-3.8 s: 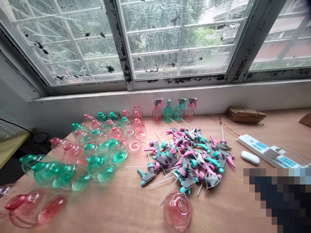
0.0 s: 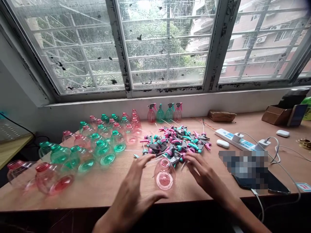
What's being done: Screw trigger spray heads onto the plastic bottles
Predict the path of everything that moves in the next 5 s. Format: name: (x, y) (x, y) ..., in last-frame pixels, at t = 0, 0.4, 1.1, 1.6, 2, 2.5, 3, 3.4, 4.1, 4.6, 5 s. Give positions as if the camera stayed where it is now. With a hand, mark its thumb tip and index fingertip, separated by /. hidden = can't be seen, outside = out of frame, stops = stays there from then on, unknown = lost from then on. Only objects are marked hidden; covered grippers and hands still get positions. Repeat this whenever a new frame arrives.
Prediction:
translucent pink plastic bottle: (165, 176) (161, 174) (149, 168) (150, 169) (149, 168) (157, 168) (162, 177) (166, 174) stops
pink and grey trigger spray head: hidden hidden (171, 139) (210, 159) (208, 162) (185, 167) (189, 178) stops
right hand: (189, 167)/(180, 163) (172, 145)/(167, 148) (169, 142)/(168, 141) (208, 159)/(206, 163) (205, 160)/(203, 164) (183, 168)/(182, 164) (181, 177)/(181, 174) (183, 173)/(183, 173) (182, 177)/(183, 174) stops

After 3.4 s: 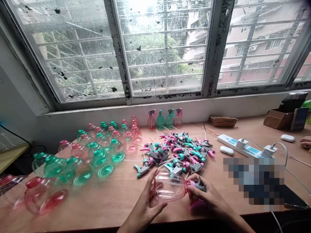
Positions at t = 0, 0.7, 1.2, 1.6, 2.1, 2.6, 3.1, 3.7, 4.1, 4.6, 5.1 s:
left hand: (167, 201)/(157, 169) (167, 202)/(156, 169) (163, 203)/(153, 169) (163, 205)/(152, 169) (163, 207)/(152, 169) (165, 206)/(152, 169) (165, 207)/(152, 169) (163, 209)/(155, 172) (165, 210)/(153, 170) (163, 205)/(154, 171) (163, 205)/(155, 172)
right hand: (188, 186)/(189, 185) (187, 190)/(187, 185) (186, 192)/(186, 186) (187, 190)/(187, 186) (187, 191)/(187, 186) (187, 191)/(186, 186) (187, 192)/(186, 187) (186, 193)/(186, 187) (187, 188)/(187, 184) stops

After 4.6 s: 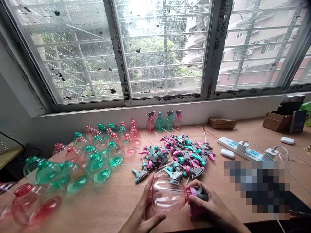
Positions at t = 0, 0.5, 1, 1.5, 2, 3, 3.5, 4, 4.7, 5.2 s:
left hand: (162, 214)/(153, 176) (162, 214)/(154, 177) (162, 212)/(153, 175) (163, 215)/(154, 176) (161, 215)/(153, 177) (163, 222)/(153, 178) (163, 219)/(153, 177) (163, 219)/(154, 177) (163, 225)/(153, 178) (162, 221)/(154, 178)

